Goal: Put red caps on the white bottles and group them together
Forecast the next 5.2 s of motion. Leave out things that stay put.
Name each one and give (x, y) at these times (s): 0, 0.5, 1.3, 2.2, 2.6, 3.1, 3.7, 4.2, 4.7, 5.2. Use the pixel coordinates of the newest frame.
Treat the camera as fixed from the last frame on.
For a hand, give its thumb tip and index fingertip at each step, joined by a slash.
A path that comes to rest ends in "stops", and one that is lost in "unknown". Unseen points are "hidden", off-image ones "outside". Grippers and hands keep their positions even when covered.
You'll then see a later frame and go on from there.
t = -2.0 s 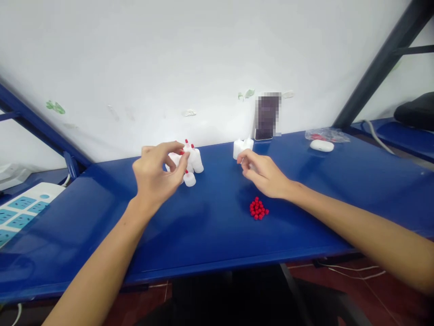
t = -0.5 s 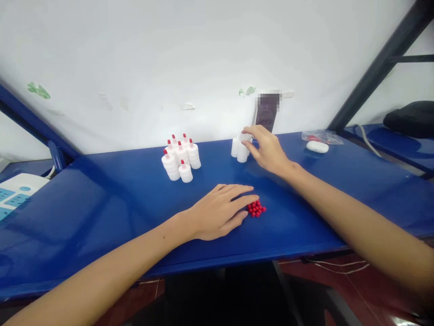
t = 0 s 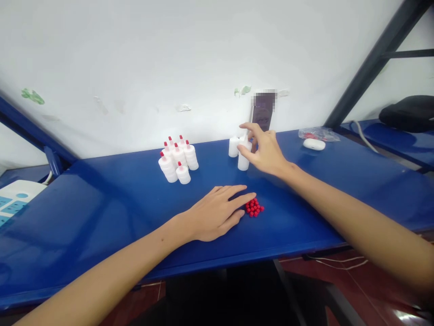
stack of white nozzle tops: (244, 155) (246, 159) (247, 167) (249, 167) (240, 174) (240, 181) (239, 175) (243, 171) (243, 172) (240, 185)
small red cap: hidden hidden hidden (240, 204) (234, 198) (231, 184) (216, 171) (176, 155) (179, 156) (177, 160)
white nozzle top: hidden hidden hidden hidden hidden hidden (225, 171) (181, 162) (182, 165) (181, 167)
left hand: (244, 212)/(257, 197) (244, 212)/(255, 197) (241, 216)/(248, 201) (239, 209)/(245, 204) (233, 199)/(237, 199) (229, 187)/(234, 184) (214, 172)/(219, 172) (176, 158)/(179, 155) (184, 157)/(185, 154) (231, 191)/(232, 192)
right hand: (240, 147)/(238, 131) (244, 146)/(242, 157) (239, 159)/(234, 165) (238, 162)/(235, 163) (232, 179)/(233, 179) (230, 188)/(234, 187) (227, 179)/(235, 185) (230, 172)/(238, 181) (230, 173)/(239, 182) (224, 193)/(239, 195)

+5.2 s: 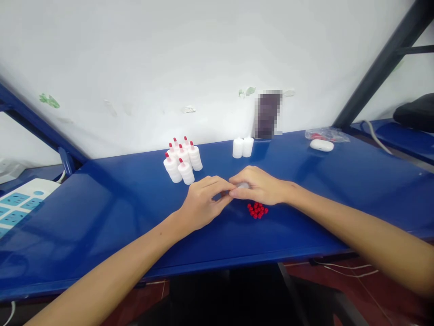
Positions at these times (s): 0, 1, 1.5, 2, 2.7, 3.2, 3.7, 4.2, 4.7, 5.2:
stack of white nozzle tops: (243, 187) (245, 175) (245, 176) (246, 178) (247, 175) (247, 174) (246, 175) (246, 175) (242, 178) (230, 186)
left hand: (234, 192)/(236, 194) (175, 151)/(172, 153) (182, 159)/(180, 157) (184, 160)/(183, 165) (243, 208)/(242, 205) (260, 221)/(243, 207) (256, 218)/(239, 211) (252, 217)/(238, 213) (232, 204)/(216, 208) (220, 190)/(209, 197)
right hand: (227, 194)/(243, 197) (232, 174)/(240, 185) (232, 175)/(239, 185) (236, 169)/(240, 182) (237, 164)/(239, 178) (236, 165)/(239, 178) (235, 165)/(239, 179) (235, 166)/(239, 179) (233, 170)/(232, 180) (222, 177)/(233, 192)

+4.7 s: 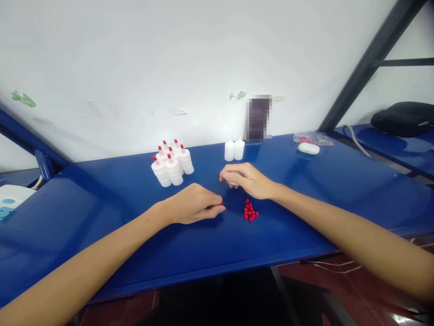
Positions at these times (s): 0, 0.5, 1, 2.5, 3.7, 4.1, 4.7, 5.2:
stack of white nozzle tops: (233, 182) (221, 190) (217, 188) hidden hidden hidden hidden hidden
left hand: (223, 209)/(207, 213) (210, 195)/(199, 203) (208, 197)/(207, 202) (215, 199)/(206, 203) (197, 176)/(185, 191) (193, 178)/(175, 189) (210, 193)/(208, 191) (212, 199)/(217, 197)
right hand: (224, 174)/(223, 185) (212, 182)/(224, 197) (203, 196)/(220, 201) (213, 194)/(229, 204) (215, 183)/(227, 188) (216, 184)/(226, 192) (210, 191)/(217, 185) (211, 200)/(208, 191)

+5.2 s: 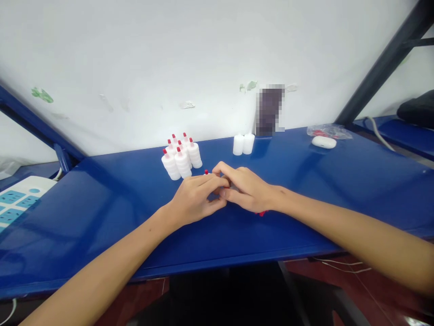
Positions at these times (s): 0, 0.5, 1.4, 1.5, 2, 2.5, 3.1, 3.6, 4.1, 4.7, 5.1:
stack of white nozzle tops: hidden hidden (237, 173) (237, 165) (253, 125) (255, 124) hidden hidden hidden hidden hidden
stack of white nozzle tops: (248, 144) (248, 144) (248, 144) (248, 144) (248, 144) (248, 142) (255, 141) (251, 150) (245, 157) (240, 161) (233, 165)
white nozzle top with red cap: hidden hidden (204, 169) (195, 164) stops
left hand: (222, 192)/(227, 190) (222, 188)/(226, 184) (207, 170)/(209, 164) (220, 190)/(229, 188) (224, 189)/(231, 186) (228, 211)/(212, 214) (238, 209)/(231, 216) (250, 209)/(267, 199) (250, 211)/(259, 200) (232, 197)/(238, 197) (219, 169)/(220, 167)
right hand: (221, 192)/(217, 184) (222, 189)/(210, 176) (234, 182)/(236, 175) (234, 172)/(236, 166) (247, 128)/(255, 127) (248, 129)/(255, 128) (254, 133)/(253, 135) (249, 137)/(250, 140) (238, 147)/(235, 152) (229, 159)/(227, 163) (224, 173)/(228, 174)

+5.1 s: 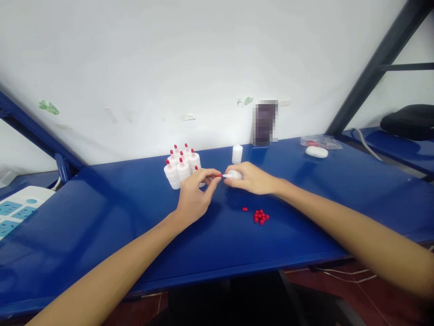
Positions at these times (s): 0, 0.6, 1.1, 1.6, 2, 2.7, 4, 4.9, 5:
stack of white nozzle tops: (234, 176) (233, 182) (232, 183) (230, 175) (241, 165) (237, 180) (233, 192) (236, 181) (236, 182)
small red cap: (220, 176) (220, 185) (219, 181) (218, 176) (189, 158) (195, 164) (196, 163) hidden hidden
white nozzle top: hidden hidden hidden (227, 174) (196, 162) (198, 172) stops
left hand: (220, 179)/(222, 177) (226, 187)/(228, 185) (226, 190)/(230, 188) (222, 178)/(220, 175) (195, 163)/(193, 159) (202, 169)/(200, 157) (225, 189)/(228, 184) (197, 162)/(196, 158) (196, 162)/(197, 158)
right hand: (224, 182)/(229, 183) (219, 183)/(236, 190) (216, 189)/(236, 192) (221, 176)/(232, 185) (223, 166)/(234, 170) (225, 165)/(229, 181) (221, 187)/(233, 199) (222, 167)/(225, 180) (221, 169)/(225, 182)

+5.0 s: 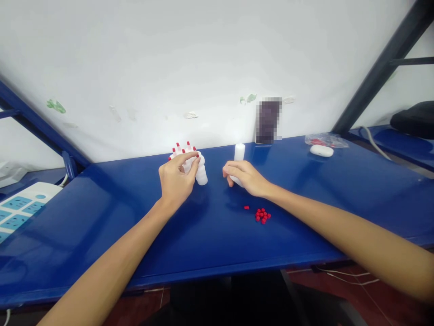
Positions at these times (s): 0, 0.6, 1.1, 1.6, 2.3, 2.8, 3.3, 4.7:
stack of white nozzle tops: (237, 179) (236, 177) (234, 180) (232, 184) (234, 177) (232, 172) stops
small red cap: (246, 207) (246, 207) (225, 184) (213, 183) (195, 183) (188, 185) (182, 187) (182, 187)
white nozzle top: hidden hidden hidden hidden (200, 191) (184, 194) stops
left hand: (198, 159)/(198, 155) (245, 212)/(251, 204) (227, 189)/(229, 187) (223, 188)/(227, 188) (204, 181)/(188, 191) (190, 190)/(179, 189) (258, 230)/(241, 214) (258, 218)/(243, 213)
right hand: (223, 167)/(227, 179) (222, 165)/(228, 177) (224, 181)/(239, 188) (218, 187)/(230, 195) (220, 181)/(228, 184) (229, 175)/(222, 176) (223, 175)/(224, 181) (223, 175)/(231, 183)

